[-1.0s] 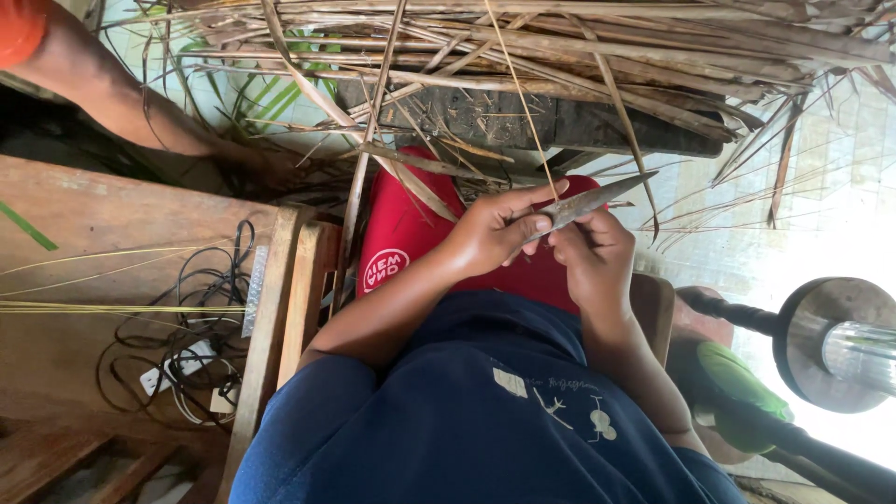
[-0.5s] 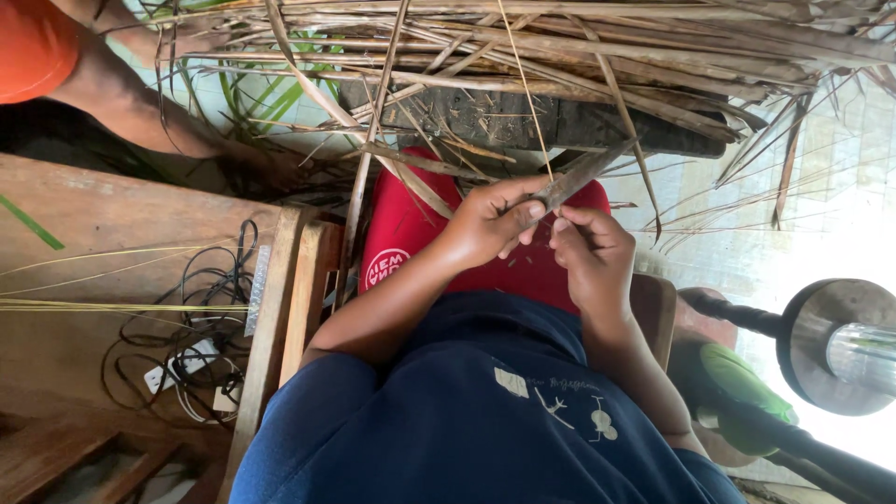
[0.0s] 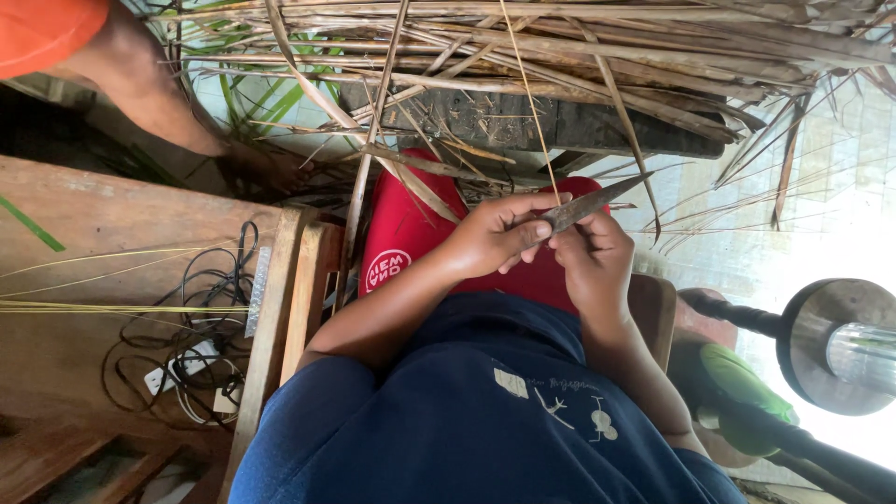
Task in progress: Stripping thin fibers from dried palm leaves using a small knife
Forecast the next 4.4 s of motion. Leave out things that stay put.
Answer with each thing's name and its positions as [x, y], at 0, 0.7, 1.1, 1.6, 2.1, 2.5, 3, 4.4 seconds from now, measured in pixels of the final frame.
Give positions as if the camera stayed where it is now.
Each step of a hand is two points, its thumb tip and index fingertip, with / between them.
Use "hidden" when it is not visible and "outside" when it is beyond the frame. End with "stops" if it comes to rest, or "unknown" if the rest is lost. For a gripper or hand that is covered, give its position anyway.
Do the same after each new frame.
small knife: [566, 214] [543, 194] [528, 203] [554, 234] [569, 207] [567, 211] [504, 171] [511, 194]
thin palm leaf rib: [529, 95] [491, 90] [493, 83] [487, 85] [516, 90] [514, 86] [486, 112] [641, 241]
left hand: [545, 228]/[564, 197] [527, 206]/[546, 171] [518, 209]/[540, 174] [539, 242]/[568, 209] [553, 215]/[567, 170] [549, 217]/[568, 186] [500, 169]/[515, 141] [514, 193]/[532, 160]
right hand: [560, 226]/[558, 226] [559, 221]/[561, 212] [567, 227]/[566, 219] [561, 226]/[552, 226] [575, 212]/[566, 213] [571, 217]/[562, 211] [580, 228]/[574, 224] [609, 216]/[590, 201]

